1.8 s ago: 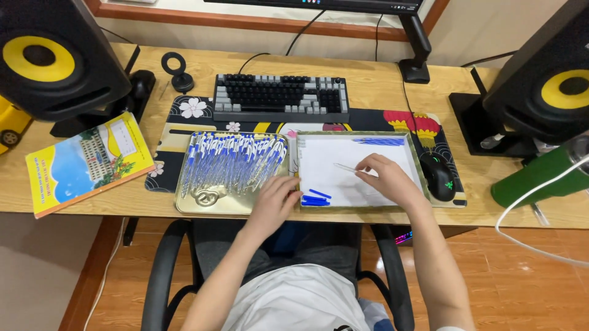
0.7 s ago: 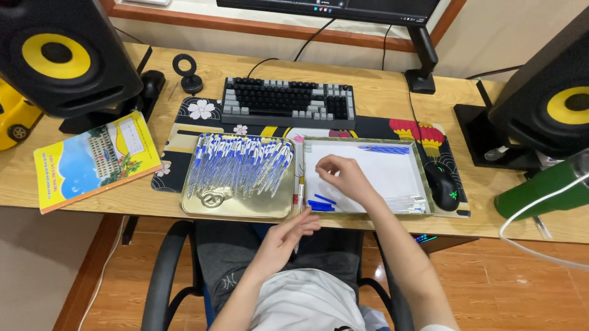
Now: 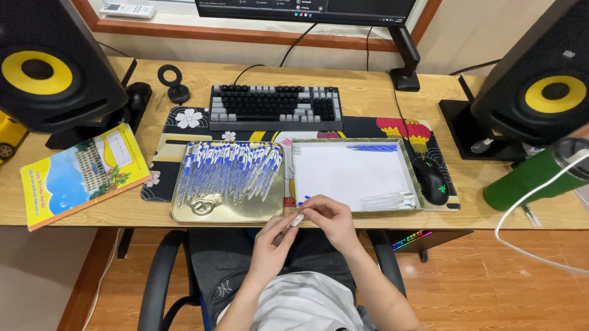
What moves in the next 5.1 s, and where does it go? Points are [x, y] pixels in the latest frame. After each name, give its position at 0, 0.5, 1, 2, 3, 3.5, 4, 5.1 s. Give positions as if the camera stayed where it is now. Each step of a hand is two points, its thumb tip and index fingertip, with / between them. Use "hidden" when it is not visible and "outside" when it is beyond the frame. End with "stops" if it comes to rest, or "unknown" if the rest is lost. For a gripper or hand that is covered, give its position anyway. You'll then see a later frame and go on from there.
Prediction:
clear pen barrel with white clip: [288, 228] [282, 224] [283, 224] [288, 206] [293, 208] [291, 207] [286, 205] [293, 207]
blue ink refill: hidden hidden hidden [362, 163] [335, 181] [304, 200] hidden hidden
blue pen plunger: [315, 201] [315, 201] [315, 201] [315, 201] [315, 201] [316, 197] [317, 194] [323, 190]
left hand: [295, 228]/[299, 213] [289, 226]/[292, 210] [291, 226]/[295, 212] [299, 204]/[301, 194] [310, 206]/[308, 197] [305, 205]/[305, 197] [299, 204]/[298, 196] [306, 206]/[308, 195]
right hand: [304, 211]/[302, 209] [304, 211]/[302, 209] [344, 166]/[342, 162] [361, 174]/[351, 163] [329, 182]/[324, 184] [309, 199]/[305, 192] [314, 198]/[313, 192] [319, 192]/[324, 185]

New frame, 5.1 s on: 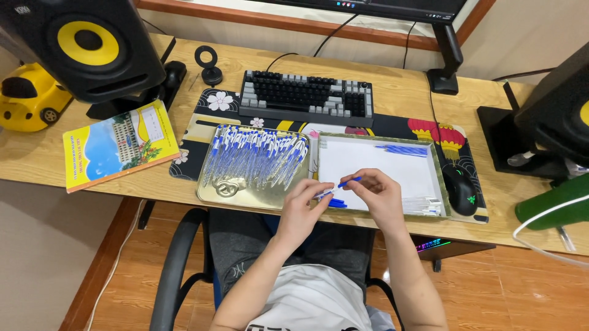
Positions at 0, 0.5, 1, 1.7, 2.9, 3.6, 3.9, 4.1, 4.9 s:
clear pen barrel with white clip: [318, 196] [332, 198] [346, 210] [329, 200] [259, 145] hidden hidden hidden hidden
clear pen barrel with white clip: hidden hidden hidden hidden [405, 197] [307, 200] [274, 181] [286, 188] [297, 190]
left hand: [331, 196]/[335, 185] [335, 201]/[344, 191] [353, 213]/[358, 206] [330, 206]/[327, 196] [269, 148]/[258, 135] [309, 177]/[322, 176] [277, 188]/[281, 184] [289, 189]/[296, 186] [299, 192]/[304, 190]
right hand: [346, 184]/[352, 177] [346, 195]/[351, 188] [366, 199]/[362, 158] [398, 199]/[390, 154] [397, 198]/[394, 193] [344, 210]/[338, 205] [412, 163]/[410, 160] [385, 170]/[381, 168] [319, 168]/[318, 159]

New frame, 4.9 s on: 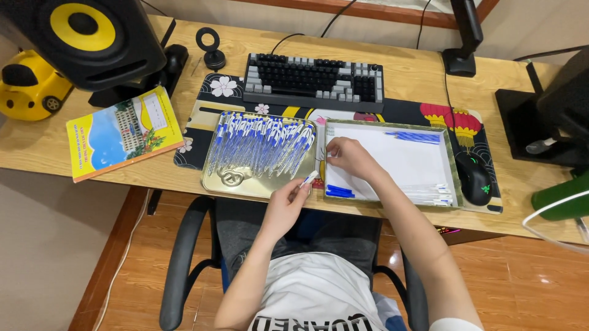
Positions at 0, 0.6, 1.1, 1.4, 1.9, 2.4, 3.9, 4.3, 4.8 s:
clear pen barrel with white clip: [305, 184] [308, 184] [311, 187] [312, 191] [314, 186] [316, 185] [318, 176] [317, 177] [318, 182]
blue ink refill: hidden hidden hidden [407, 134] [419, 130] [368, 168] [338, 169] hidden hidden
blue pen plunger: hidden hidden hidden hidden hidden hidden hidden [335, 186] [338, 171]
left hand: [307, 187]/[312, 184] [314, 188]/[316, 184] [316, 189]/[320, 183] [319, 191]/[323, 186] [320, 187]/[322, 181] [320, 187]/[326, 176] [322, 181]/[328, 170] [321, 180]/[328, 170] [326, 185]/[328, 176]
right hand: [327, 160]/[326, 151] [324, 172]/[322, 166] [340, 170]/[334, 162] [415, 144]/[417, 139] [417, 138]/[419, 123] [370, 168]/[364, 165] [339, 179]/[337, 175] [332, 190]/[331, 183] [337, 180]/[331, 168]

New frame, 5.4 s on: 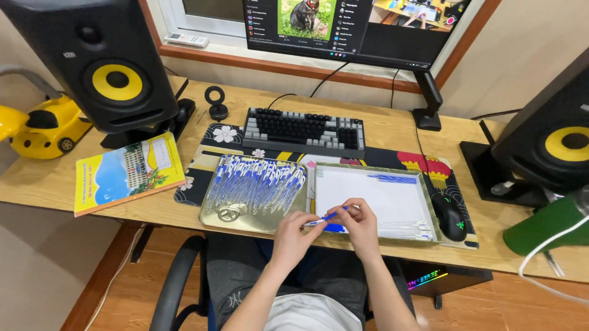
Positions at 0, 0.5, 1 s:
right hand: [338, 209]/[343, 207] [331, 214]/[330, 211] [333, 216]/[329, 216]

